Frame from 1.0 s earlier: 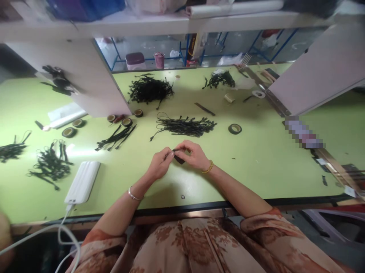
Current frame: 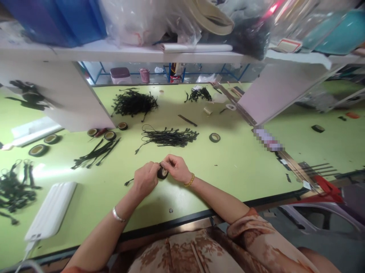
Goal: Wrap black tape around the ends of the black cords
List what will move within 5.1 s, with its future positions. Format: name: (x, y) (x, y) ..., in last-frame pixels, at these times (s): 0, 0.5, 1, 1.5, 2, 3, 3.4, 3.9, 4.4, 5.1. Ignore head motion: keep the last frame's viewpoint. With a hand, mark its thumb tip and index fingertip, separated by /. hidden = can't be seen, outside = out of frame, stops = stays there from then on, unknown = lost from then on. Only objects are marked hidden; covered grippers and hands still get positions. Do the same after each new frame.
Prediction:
black tape roll: (163, 173) (164, 161) (165, 160) (158, 163) (157, 168) (161, 168) (161, 169) (161, 169) (161, 169) (162, 166)
black cord: (143, 174) (147, 176) (150, 177) (147, 175) (151, 163) (157, 167) (151, 173) (150, 175) (149, 174) (151, 170)
left hand: (156, 168)/(157, 171) (162, 171)/(164, 172) (164, 174)/(165, 176) (158, 169)/(155, 171) (152, 165)/(152, 164) (157, 165)/(157, 170) stops
right hand: (159, 162)/(164, 167) (159, 159)/(162, 157) (163, 159)/(169, 152) (161, 164)/(167, 156) (156, 165)/(158, 163) (158, 170)/(157, 168) stops

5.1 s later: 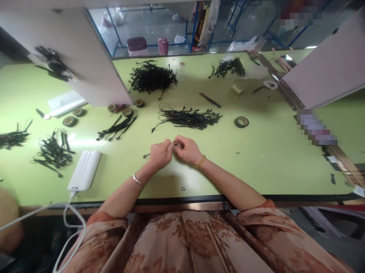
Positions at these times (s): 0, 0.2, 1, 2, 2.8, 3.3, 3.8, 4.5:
black cord: (165, 149) (165, 150) (171, 142) (170, 141) (171, 127) (157, 134) (158, 137) (156, 137)
left hand: (171, 144)/(170, 150) (175, 148)/(173, 154) (172, 138)/(171, 149) (169, 147)/(168, 154) (156, 139)/(158, 129) (156, 132)/(157, 132) (154, 129)/(153, 134) (153, 129)/(152, 135)
right hand: (174, 147)/(175, 148) (175, 147)/(175, 147) (174, 140)/(173, 138) (175, 137)/(174, 133) (184, 127)/(187, 140) (164, 133)/(167, 145) (161, 141)/(165, 147) (160, 141)/(161, 149)

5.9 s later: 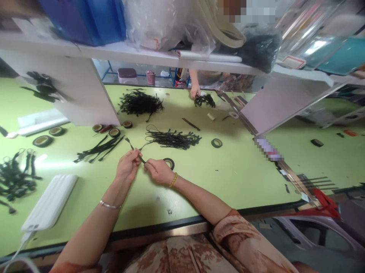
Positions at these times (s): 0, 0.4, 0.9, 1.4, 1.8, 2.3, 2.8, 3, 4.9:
black cord: (141, 159) (141, 157) (137, 158) (142, 148) (147, 153) (158, 156) (145, 152) (122, 144) (125, 151)
left hand: (140, 149)/(138, 154) (137, 147)/(136, 151) (129, 144)/(127, 149) (152, 156)/(152, 155) (153, 158)/(154, 159) (158, 163)/(159, 167) (144, 157)/(145, 158) (119, 151)/(120, 151) (145, 158)/(147, 151)
right hand: (145, 165)/(146, 171) (144, 163)/(146, 173) (143, 164)/(147, 173) (147, 157)/(149, 169) (157, 149)/(157, 155) (162, 147)/(166, 148) (163, 147)/(164, 144) (164, 149)/(165, 146) unknown

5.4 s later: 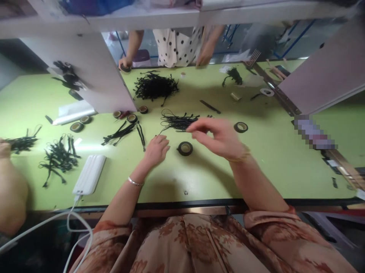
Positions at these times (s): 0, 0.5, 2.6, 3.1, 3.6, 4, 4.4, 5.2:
black tape roll: (185, 149) (185, 149) (185, 149) (185, 149) (185, 149) (185, 149) (185, 149) (174, 146)
black cord: hidden (181, 132) (178, 139) (175, 139) (168, 139) (169, 140) (174, 136) (165, 134)
left hand: (169, 146)/(170, 144) (169, 147)/(171, 146) (168, 145)/(169, 146) (168, 141)/(165, 139) (160, 134)/(159, 136) (161, 136)/(163, 130) (173, 145)/(172, 146) (168, 142)/(166, 139)

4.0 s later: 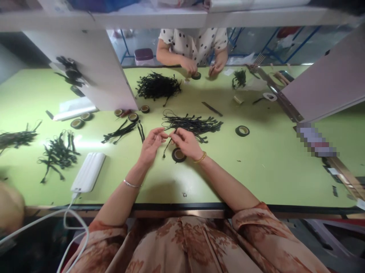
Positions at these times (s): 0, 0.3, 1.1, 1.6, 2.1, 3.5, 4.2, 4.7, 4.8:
black tape roll: (179, 155) (179, 155) (175, 147) (175, 144) (174, 144) (174, 145) (173, 145) (178, 144) (177, 144)
black cord: (169, 140) (175, 137) (166, 134) (174, 139) (175, 140) (178, 139) (182, 142) (186, 151) (186, 152)
left hand: (162, 136)/(164, 131) (173, 145)/(173, 146) (168, 143)/(167, 140) (172, 145)/(170, 143) (173, 146)/(171, 144) (173, 147)/(171, 146) (169, 145)/(170, 146) (174, 152)/(175, 155) (173, 152)/(176, 155)
right hand: (170, 136)/(171, 140) (177, 129)/(178, 132) (177, 149)/(174, 145) (175, 146)/(178, 143) (174, 146)/(179, 144) (172, 146)/(175, 140) (177, 144)/(175, 136) (179, 143)/(179, 138) (178, 143)/(180, 138)

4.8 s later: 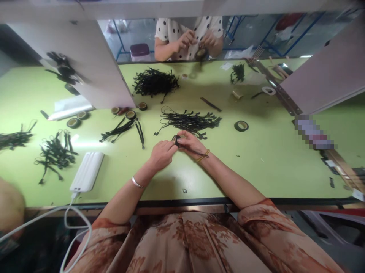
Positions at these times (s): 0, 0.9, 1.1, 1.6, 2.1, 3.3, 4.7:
black tape roll: (176, 140) (178, 139) (178, 140) (179, 145) (179, 145) (180, 147) (181, 142)
black cord: (185, 149) (173, 145) (173, 146) (171, 145) (171, 142) (176, 139) (179, 146)
left hand: (172, 149)/(175, 152) (171, 147)/(172, 149) (171, 147)/(172, 149) (171, 146)/(170, 150) (171, 142)/(168, 148) (173, 144)/(169, 150) (177, 149)/(179, 151)
right hand: (177, 140)/(179, 135) (181, 142)/(183, 132) (181, 143)/(183, 131) (174, 150)/(179, 142) (174, 151)/(178, 147) (173, 151)/(179, 150) (176, 141)/(180, 138)

